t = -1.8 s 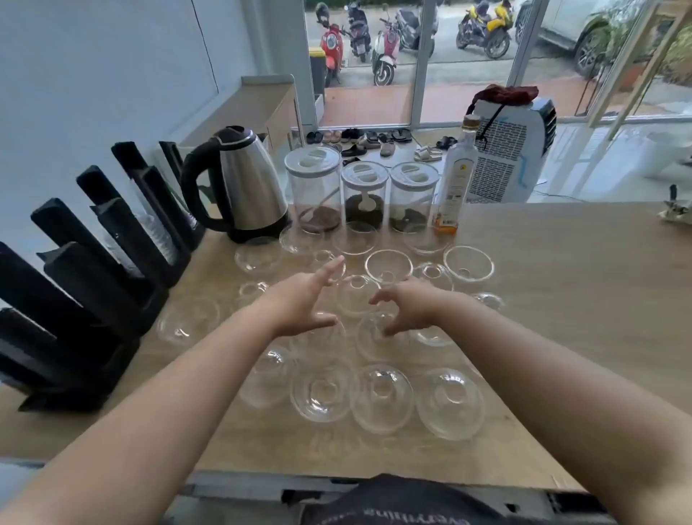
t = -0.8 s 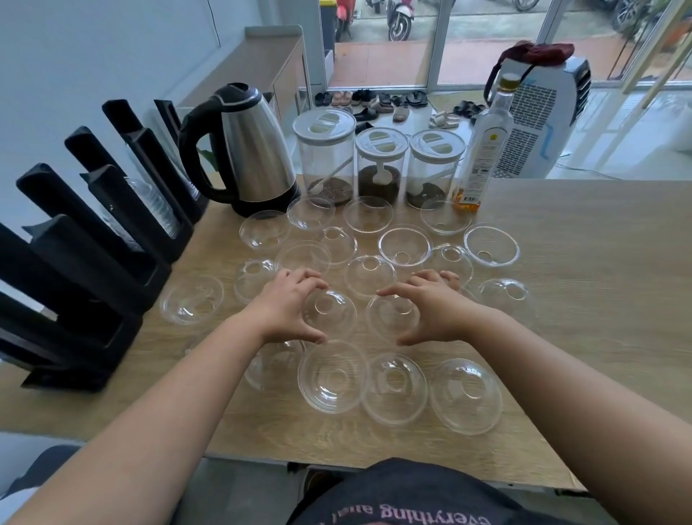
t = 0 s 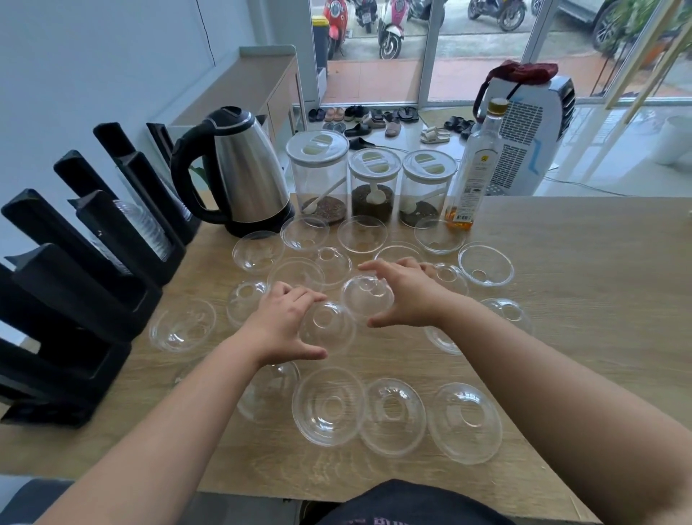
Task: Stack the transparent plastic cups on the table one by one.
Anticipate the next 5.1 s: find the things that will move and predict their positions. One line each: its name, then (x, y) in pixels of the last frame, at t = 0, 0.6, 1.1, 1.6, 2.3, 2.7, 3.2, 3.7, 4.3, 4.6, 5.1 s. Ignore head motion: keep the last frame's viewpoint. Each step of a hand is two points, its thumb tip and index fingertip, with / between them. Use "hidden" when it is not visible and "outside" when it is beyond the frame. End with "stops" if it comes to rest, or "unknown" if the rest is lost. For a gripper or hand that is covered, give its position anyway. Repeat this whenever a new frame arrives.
clear plastic dome lid: (367, 297) (363, 306) (370, 320) hidden hidden hidden hidden hidden hidden hidden hidden
clear plastic dome lid: (327, 328) (319, 316) (347, 303) (371, 319) (369, 322) (369, 322) (369, 322) hidden hidden hidden hidden
clear plastic dome lid: (330, 406) (330, 406) (330, 406) (330, 406) (330, 406) (335, 352) (297, 293) (305, 279) (352, 304) (371, 316) (376, 316)
clear plastic dome lid: (448, 330) (448, 330) (448, 330) (448, 330) (448, 330) (433, 304) (382, 296) (372, 317) (374, 320) hidden hidden
left hand: (330, 352)/(328, 292) (325, 341)/(316, 279) (353, 328)/(345, 265) (374, 340)/(369, 283) (323, 465)/(376, 370) (347, 397)/(354, 315) (299, 297)/(289, 287) (300, 287)/(298, 274) (373, 322)/(344, 271) (387, 338)/(364, 283) (388, 340)/(364, 279)
right hand: (365, 321)/(360, 265) (363, 333)/(358, 284) (387, 333)/(381, 262) (457, 370)/(427, 299) (449, 365)/(404, 299) (426, 336)/(418, 276) (367, 310)/(406, 280) (362, 346)/(383, 284) (375, 356)/(392, 275) (426, 325)/(429, 269) (483, 374)/(465, 320)

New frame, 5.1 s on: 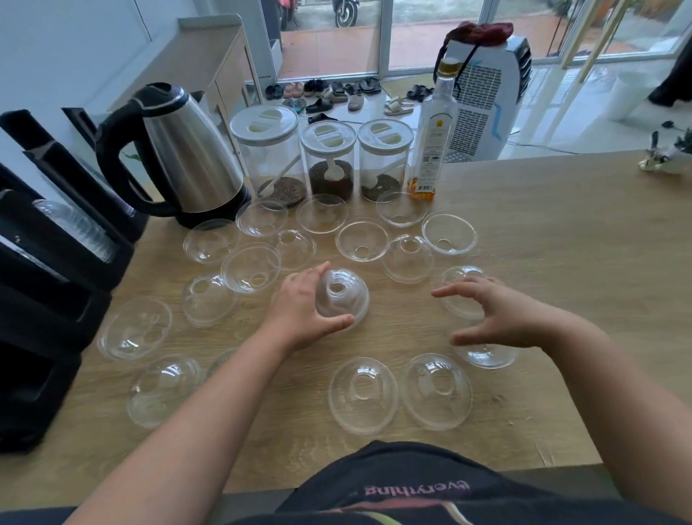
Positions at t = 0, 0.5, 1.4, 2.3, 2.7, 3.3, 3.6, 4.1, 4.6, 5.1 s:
clear plastic dome lid: (363, 395) (363, 395) (338, 293) (340, 299) hidden hidden hidden hidden hidden hidden
clear plastic dome lid: (484, 343) (484, 343) (422, 250) (357, 262) (344, 280) (344, 300) (344, 300) (344, 300) hidden hidden
clear plastic dome lid: (235, 377) (235, 377) (235, 377) (235, 377) (235, 377) (235, 377) (242, 384) (298, 310) (344, 297) (344, 300)
clear plastic dome lid: (437, 391) (437, 391) (437, 391) (437, 391) (437, 391) (437, 391) (437, 391) (438, 387) (434, 369) (367, 267)
left hand: (354, 319)/(326, 260) (367, 436)/(374, 342) (351, 306)/(335, 253) (357, 314)/(331, 262) (353, 333)/(307, 254) (262, 423)/(243, 328) (260, 409)/(249, 332) (316, 344)/(296, 272) (352, 318)/(333, 258) (343, 322)/(308, 249)
right hand: (448, 343)/(428, 292) (480, 389)/(427, 309) (437, 259)/(437, 234) (346, 280)/(368, 238) (337, 306)/(353, 248) (349, 325)/(359, 252) (435, 415)/(402, 330) (438, 416)/(415, 352) (435, 396)/(411, 333) (367, 301)/(345, 233)

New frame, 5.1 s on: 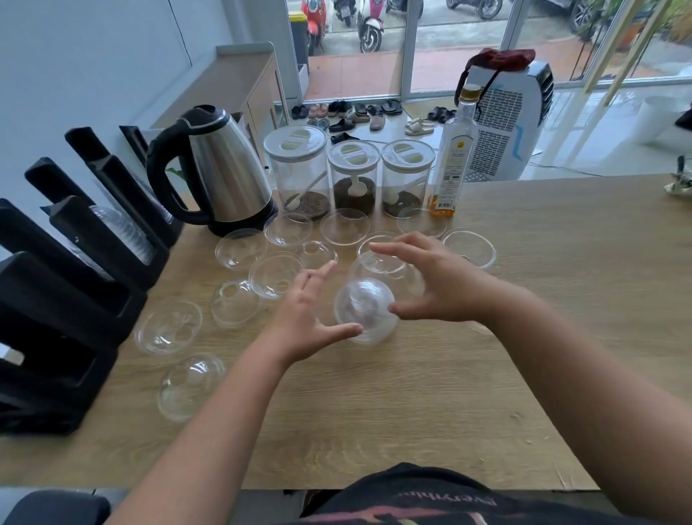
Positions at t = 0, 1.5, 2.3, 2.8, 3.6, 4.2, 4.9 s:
clear plastic dome lid: (389, 277) (363, 305) hidden hidden hidden hidden hidden
clear plastic dome lid: (191, 386) (287, 321) (372, 301) (369, 303) hidden hidden hidden
clear plastic dome lid: (485, 307) (485, 307) (486, 303) (385, 272) (367, 302) stops
clear plastic dome lid: (277, 276) (277, 276) (277, 276) (277, 276) (278, 276) (292, 311) (284, 306)
left hand: (363, 329)/(333, 258) (309, 342)/(272, 285) (384, 318)/(369, 265) (384, 325)/(348, 252) (283, 304)/(283, 296) (270, 319)/(268, 301) (305, 320)/(262, 280)
right hand: (388, 309)/(369, 244) (376, 320)/(376, 254) (467, 310)/(502, 279) (372, 290)/(389, 241) (385, 258)/(395, 234) (414, 276)/(422, 265) (419, 302)/(442, 262)

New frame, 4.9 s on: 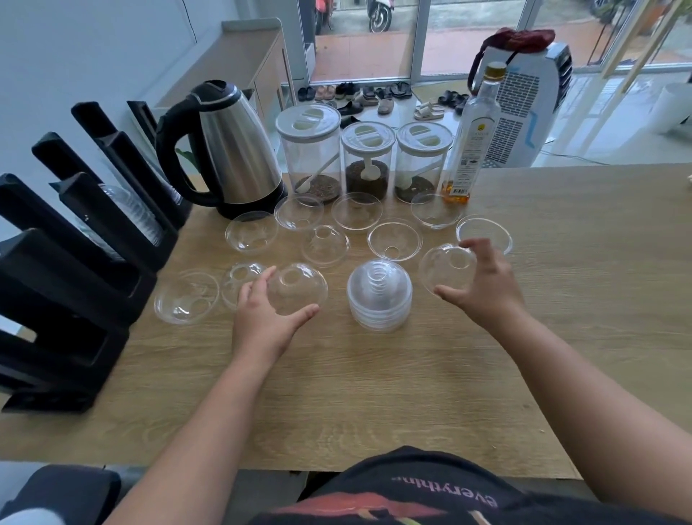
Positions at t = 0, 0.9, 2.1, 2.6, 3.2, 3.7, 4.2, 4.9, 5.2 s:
clear plastic dome lid: (296, 290) (380, 285) hidden hidden hidden hidden hidden hidden hidden
clear plastic dome lid: (449, 270) (427, 242) (379, 282) (379, 282) (379, 282) (379, 282) hidden hidden hidden
clear plastic dome lid: (245, 286) (245, 286) (245, 286) (252, 280) (273, 293) (346, 244) (379, 270) hidden hidden
clear plastic dome lid: (324, 245) (324, 245) (324, 245) (324, 245) (319, 238) (408, 153) (413, 196) (378, 276) (383, 275)
left hand: (318, 305)/(274, 263) (394, 311)/(365, 252) (255, 282)/(233, 263) (268, 278)/(225, 254) (294, 297)/(261, 271) (363, 257)/(337, 218) (397, 292)/(371, 240) (381, 322)/(335, 244) (383, 311)/(350, 250)
right hand: (434, 289)/(459, 248) (411, 272)/(430, 217) (396, 235)/(396, 210) (338, 244)/(329, 220) (324, 254)/(328, 242) (397, 142)/(421, 144) (412, 211)/(437, 178) (374, 298)/(359, 246) (379, 291)/(370, 242)

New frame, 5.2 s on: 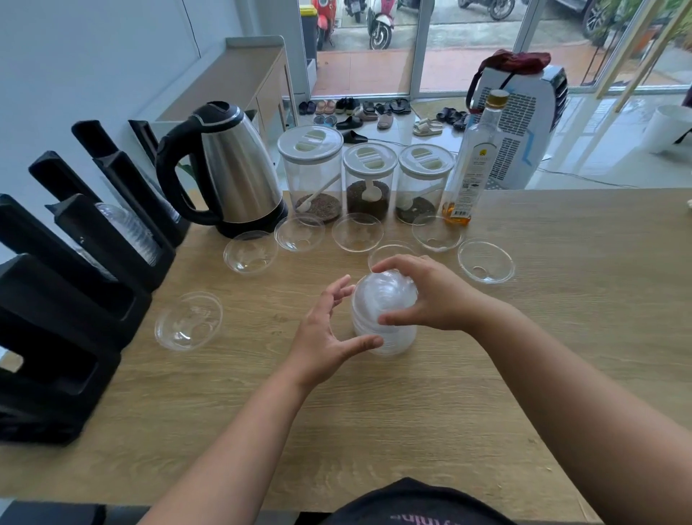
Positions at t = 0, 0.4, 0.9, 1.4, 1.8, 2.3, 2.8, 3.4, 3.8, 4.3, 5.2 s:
clear plastic dome lid: (188, 322) (188, 322) (188, 322) (188, 322) (193, 321) (240, 303) (349, 272) (393, 295) (388, 300) hidden hidden
clear plastic dome lid: (487, 263) (487, 263) (487, 263) (487, 263) (487, 263) (476, 261) (478, 269) (494, 247) (404, 263) (385, 298) (385, 301)
left hand: (385, 342)/(351, 276) (382, 330)/(356, 275) (367, 330)/(340, 277) (228, 333)/(153, 315) (234, 324)/(141, 314) (273, 324)/(212, 300) (366, 308)/(338, 236) (410, 322)/(394, 260) (409, 331)/(369, 250) (339, 304)/(315, 263) (340, 265)/(341, 244)
right hand: (380, 321)/(372, 269) (376, 318)/(367, 265) (379, 322)/(368, 265) (458, 274)/(490, 230) (447, 281)/(503, 245) (448, 264)/(507, 243) (452, 276)/(502, 258) (463, 259)/(502, 212) (401, 304)/(396, 228) (384, 328)/(368, 261) (410, 283)/(409, 279)

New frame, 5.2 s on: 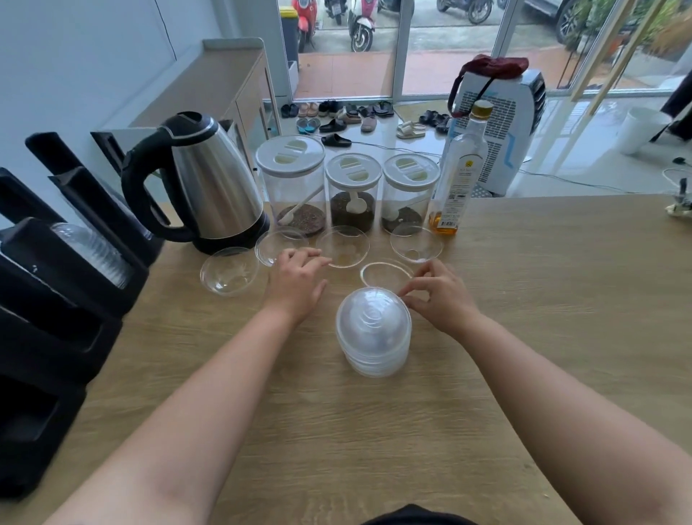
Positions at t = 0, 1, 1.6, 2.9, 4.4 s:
clear plastic dome lid: (387, 281) (424, 309) (410, 258) hidden hidden
clear plastic dome lid: (344, 247) (330, 306) (327, 302) (375, 316) (373, 317)
clear plastic dome lid: (416, 244) (416, 244) (416, 244) (416, 244) (411, 290)
clear plastic dome lid: (281, 247) (281, 247) (281, 247) (281, 247) (293, 257)
left hand: (325, 283)/(325, 261) (308, 291)/(304, 283) (337, 321)/(320, 273) (389, 349)/(366, 277) (308, 293)/(305, 259)
right hand: (399, 301)/(398, 296) (417, 313)/(429, 274) (403, 285)/(429, 237) (386, 363)/(411, 263) (435, 282)/(432, 277)

